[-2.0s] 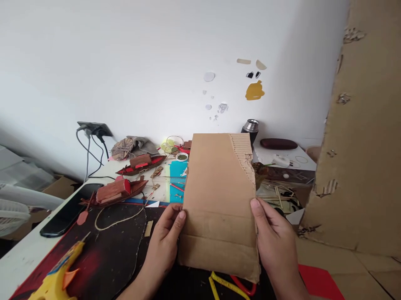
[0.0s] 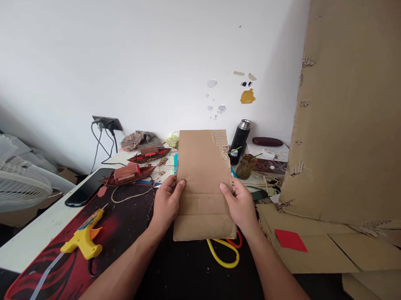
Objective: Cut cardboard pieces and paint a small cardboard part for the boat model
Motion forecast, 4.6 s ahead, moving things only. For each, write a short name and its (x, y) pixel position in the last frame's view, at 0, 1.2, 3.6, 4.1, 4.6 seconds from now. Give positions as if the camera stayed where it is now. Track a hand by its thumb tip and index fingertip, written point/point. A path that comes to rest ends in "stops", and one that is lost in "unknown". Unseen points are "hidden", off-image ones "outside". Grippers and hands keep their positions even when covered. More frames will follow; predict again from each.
cardboard sheet with a peeled corner: (204, 185) (75, 55) (160, 124) stops
red and brown cardboard boat model: (149, 155) (149, 155) hidden (152, 151) (153, 143)
left hand: (187, 179)/(186, 178) (87, 93)/(80, 95) unknown
right hand: (220, 182)/(218, 179) (224, 183)/(213, 189) (209, 190)/(207, 196) stops

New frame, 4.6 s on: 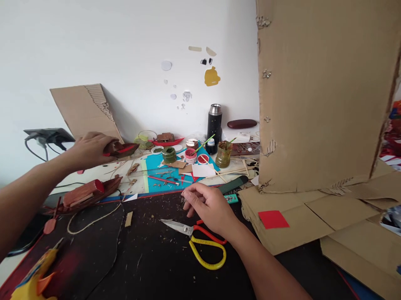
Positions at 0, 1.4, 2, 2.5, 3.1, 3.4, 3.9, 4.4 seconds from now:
red and brown cardboard boat model: (114, 150) (166, 198) (165, 198) (159, 181) (157, 182) (157, 182) (157, 182) (152, 177)
left hand: (120, 154)/(117, 142) (147, 194)/(177, 185) (148, 194)/(178, 184) (149, 180)/(170, 171) (147, 180)/(170, 168) (148, 183)/(170, 168) (151, 187)/(169, 167) (151, 176)/(158, 161)
right hand: (183, 192)/(182, 199) (188, 186)/(186, 194) (186, 187)/(185, 195) (187, 187)/(186, 195) (185, 190)/(185, 197) stops

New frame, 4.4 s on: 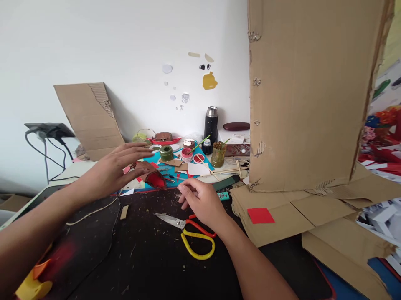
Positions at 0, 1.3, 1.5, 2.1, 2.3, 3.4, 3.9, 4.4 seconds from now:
left hand: (148, 170)/(155, 157) (174, 205)/(183, 210) (174, 205)/(182, 210) (176, 204)/(171, 217) (177, 202)/(171, 216) (182, 201)/(181, 212) (182, 200)/(183, 210) (181, 200)/(183, 208)
right hand: (179, 186)/(179, 192) (181, 181)/(183, 188) (181, 181)/(183, 188) (183, 178)/(187, 186) (186, 177)/(189, 185) (183, 183)/(187, 192) (177, 186)/(182, 194) (191, 188)/(191, 193)

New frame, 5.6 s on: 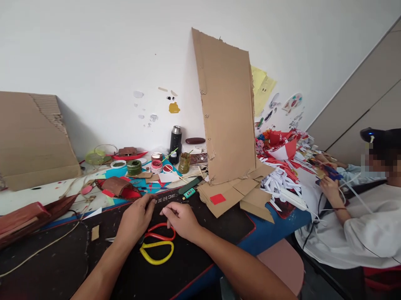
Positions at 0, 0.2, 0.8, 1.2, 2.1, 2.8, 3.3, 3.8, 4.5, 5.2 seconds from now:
torn cardboard scrap with printed symbols: (257, 203) (257, 203) (257, 203) (255, 200) (265, 217) (177, 220) (160, 219) (159, 220) (158, 221) (117, 195)
left hand: (154, 199)/(157, 201) (155, 200)/(157, 201) (157, 201)/(154, 203) (158, 201)/(156, 204) (156, 202)/(154, 203) (151, 198)/(158, 201) (151, 204)/(143, 205) (149, 205)/(141, 209) (150, 206)/(140, 208) (107, 189)/(90, 193)
right hand: (162, 209)/(160, 216) (174, 206)/(173, 213) (215, 205)/(210, 211) (246, 211)/(245, 204) (277, 221)/(273, 222) (194, 195)/(198, 202) (180, 198)/(183, 205) (179, 205)/(179, 207) (177, 208)/(180, 213) (180, 202)/(179, 211)

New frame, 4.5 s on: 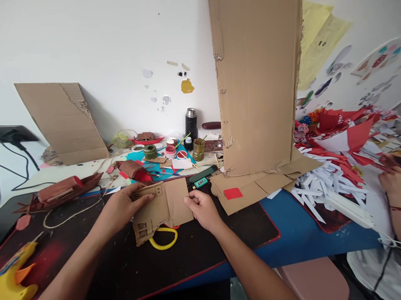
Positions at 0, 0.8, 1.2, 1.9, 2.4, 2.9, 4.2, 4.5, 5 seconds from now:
torn cardboard scrap with printed symbols: (162, 208) (111, 181) (95, 189) (102, 216) (119, 237) (127, 248) (123, 198) (126, 201) (131, 203)
scissors with red and yellow handles: (159, 234) (159, 234) (148, 228) (150, 234) (164, 252) (193, 234) (162, 237) (166, 236) (167, 238)
left hand: (153, 192)/(148, 192) (101, 174)/(95, 175) (78, 185)/(79, 181) (98, 201)/(102, 202) (127, 211)/(128, 215) (123, 219)/(128, 220) (116, 181)/(115, 179) (120, 184)/(119, 182) (120, 185)/(120, 184)
right hand: (181, 198)/(186, 203) (184, 193)/(184, 201) (157, 234)/(160, 222) (168, 238)/(163, 230) (164, 247)/(171, 238) (195, 219)/(186, 222) (157, 249)/(153, 235) (158, 242)/(154, 233) (152, 243)/(158, 239)

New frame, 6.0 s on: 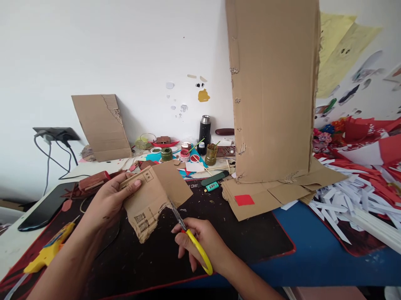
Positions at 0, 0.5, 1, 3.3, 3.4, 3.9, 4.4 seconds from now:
torn cardboard scrap with printed symbols: (156, 195) (164, 202) (161, 200) (179, 206) (178, 206) (166, 206) (167, 204)
scissors with red and yellow handles: (187, 232) (191, 230) (186, 226) (206, 228) (206, 229) (192, 230) (191, 233)
left hand: (146, 180)/(144, 177) (153, 186)/(148, 187) (152, 185)/(145, 186) (171, 204)/(181, 198) (169, 204)/(178, 199) (160, 205)/(164, 197) (160, 207)/(160, 200)
right hand: (170, 235)/(171, 236) (173, 227)/(176, 237) (166, 224)/(175, 235) (193, 227)/(195, 238) (191, 227)/(190, 237) (174, 227)/(183, 238) (170, 231)/(181, 241)

